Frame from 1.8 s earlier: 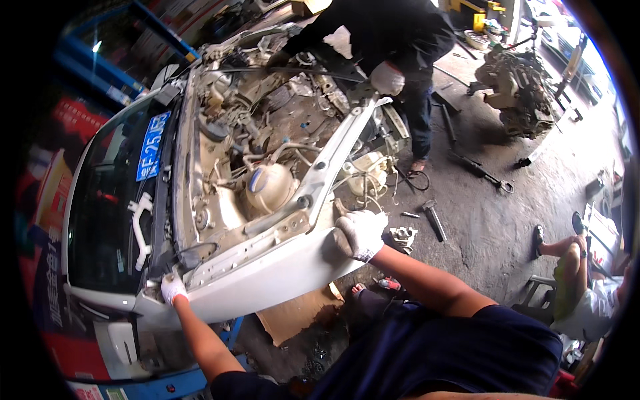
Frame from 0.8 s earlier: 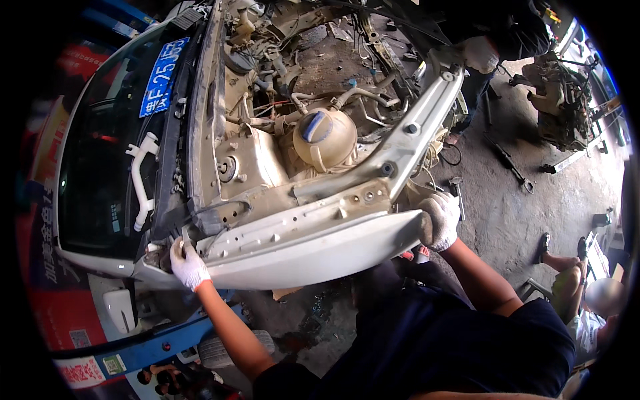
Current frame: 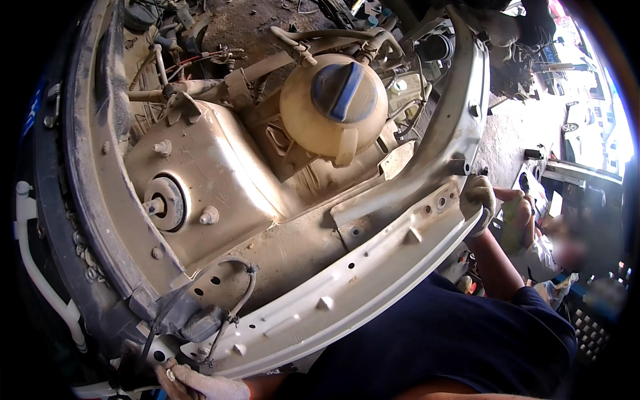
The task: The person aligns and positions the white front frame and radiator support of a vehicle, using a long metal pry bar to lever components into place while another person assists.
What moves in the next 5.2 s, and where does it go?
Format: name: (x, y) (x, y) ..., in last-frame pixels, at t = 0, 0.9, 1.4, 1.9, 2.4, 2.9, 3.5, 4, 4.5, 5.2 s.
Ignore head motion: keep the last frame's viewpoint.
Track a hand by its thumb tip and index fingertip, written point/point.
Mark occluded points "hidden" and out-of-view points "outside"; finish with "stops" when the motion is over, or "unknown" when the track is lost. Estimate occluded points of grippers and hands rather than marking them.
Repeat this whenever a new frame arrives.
white car fender panel: (358, 292) (365, 287) (364, 289) (362, 287) (363, 284) (321, 282) (322, 274) stops
left hand: (169, 369)/(156, 366) (165, 368)/(152, 364) (165, 368)/(153, 365) (162, 361)/(151, 358) (161, 347)/(148, 343) (142, 329)/(134, 323) (134, 328)/(129, 326) stops
right hand: (470, 202)/(468, 197) (469, 207)/(466, 197) (474, 208)/(466, 197) (475, 205)/(464, 198) (468, 204)/(465, 198) (452, 211)/(457, 203) stops

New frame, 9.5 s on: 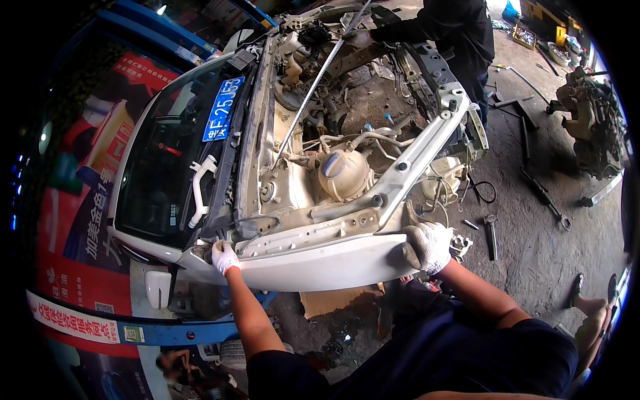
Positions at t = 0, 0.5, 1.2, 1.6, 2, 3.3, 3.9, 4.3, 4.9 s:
left hand: (224, 242)/(223, 241) (252, 211)/(248, 200) (274, 185)/(271, 170) (274, 185)/(270, 170) (273, 186)/(270, 169) (274, 183)/(272, 170) (278, 183)/(274, 171) (272, 186)/(270, 172) (279, 180)/(275, 178)
right hand: (405, 246)/(408, 231) (407, 245)/(410, 232) (408, 247)/(410, 232) (407, 246)/(409, 231) (407, 246)/(409, 232) (406, 247)/(409, 234) (406, 246)/(410, 234) (338, 206)/(327, 194) (275, 182)/(275, 185)

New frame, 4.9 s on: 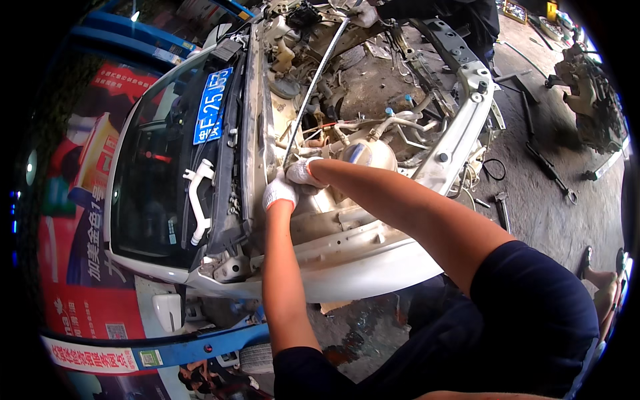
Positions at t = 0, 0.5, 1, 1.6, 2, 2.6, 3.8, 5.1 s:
white car fender panel: (338, 268) (352, 267) (350, 262) (334, 272) stops
long metal measuring strip: (314, 83) (310, 71) (313, 76) (313, 76) (310, 89) (301, 92) (303, 86) (303, 94)
left hand: (285, 182)/(278, 180) (282, 185)/(263, 169) (279, 227)/(277, 224) (272, 220)/(260, 201) (282, 193)/(277, 170) (278, 192)/(267, 170) (283, 182)/(287, 174) (283, 193)/(281, 171)
right hand: (282, 185)/(282, 189) (441, 230)/(432, 216) (458, 231)/(457, 220) (422, 219)/(411, 205) (289, 184)/(291, 189) (287, 181)/(291, 188) (288, 165)/(295, 163) (287, 180)/(287, 181)

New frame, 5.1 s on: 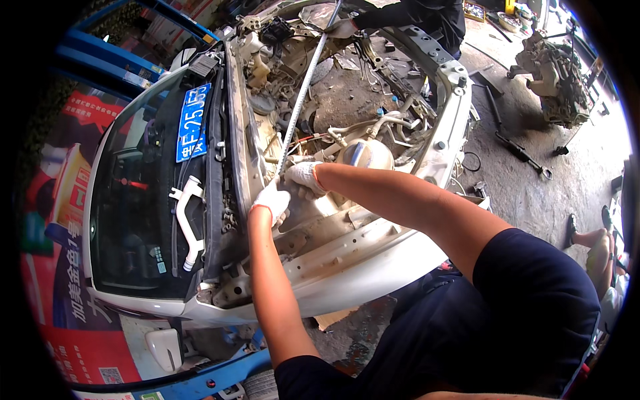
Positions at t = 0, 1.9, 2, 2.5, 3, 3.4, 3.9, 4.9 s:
long metal measuring strip: (302, 95) (310, 73) (311, 72) (311, 72) (303, 82) (303, 84) (303, 84) (332, 92)
left hand: (284, 199)/(278, 177) (283, 198)/(276, 179) (284, 198)/(277, 178) (286, 196)/(281, 176) (286, 195)/(283, 177) (286, 194)/(284, 177) (286, 195)/(282, 176) (276, 191)/(259, 174)
right hand: (287, 186)/(288, 186) (285, 186)/(287, 187) (285, 186)/(287, 187) (288, 184)/(291, 185) (287, 184)/(289, 186) (287, 184)/(289, 187) (286, 183)/(289, 188) (319, 213)/(314, 207)

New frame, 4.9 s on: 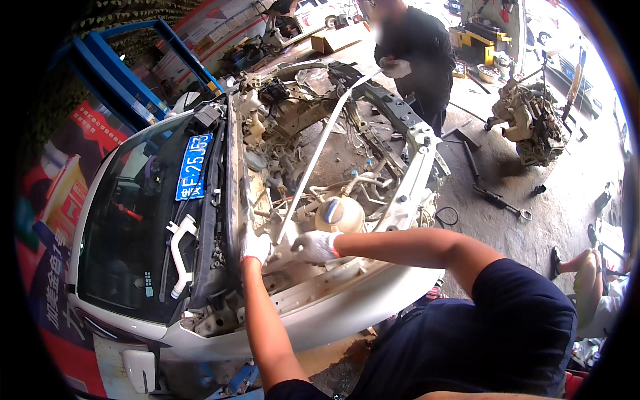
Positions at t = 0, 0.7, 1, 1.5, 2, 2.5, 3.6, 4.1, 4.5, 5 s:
left hand: (265, 236)/(250, 219) (264, 280)/(260, 271) (256, 286)/(253, 282) (259, 284)/(258, 284) (259, 286)/(256, 285) (260, 285)/(258, 285) (264, 281)/(262, 283) stops
right hand: (299, 256)/(296, 252) (409, 279)/(402, 255) (407, 280)/(403, 256) (412, 276)/(414, 261) stops

